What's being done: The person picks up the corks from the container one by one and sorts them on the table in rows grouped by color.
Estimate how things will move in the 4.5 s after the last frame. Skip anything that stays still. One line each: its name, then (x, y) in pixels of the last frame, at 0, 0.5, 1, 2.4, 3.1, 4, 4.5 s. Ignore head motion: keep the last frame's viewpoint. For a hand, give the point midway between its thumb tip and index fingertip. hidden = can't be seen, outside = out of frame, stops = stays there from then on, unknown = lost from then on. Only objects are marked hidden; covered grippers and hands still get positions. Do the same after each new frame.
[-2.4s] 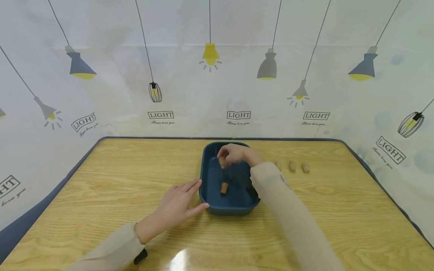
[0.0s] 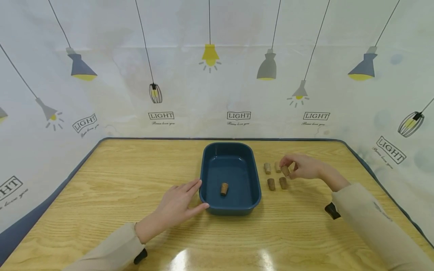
dark brown cork: (285, 171) (293, 178) (297, 181) stops
right hand: (281, 169) (289, 177) (292, 178) (256, 162) (224, 164) (210, 165) (216, 174)

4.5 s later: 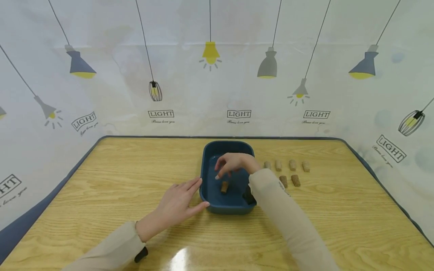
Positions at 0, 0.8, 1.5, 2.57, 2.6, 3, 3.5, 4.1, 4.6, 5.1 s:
dark brown cork: (224, 187) (224, 187) (225, 186) (223, 166) (224, 166) (232, 163) (247, 164) (266, 163) (287, 164) (304, 173)
right hand: (216, 173) (222, 182) (223, 182) (222, 164) (222, 164) (230, 162) (244, 162) (263, 161) (282, 162) (299, 171)

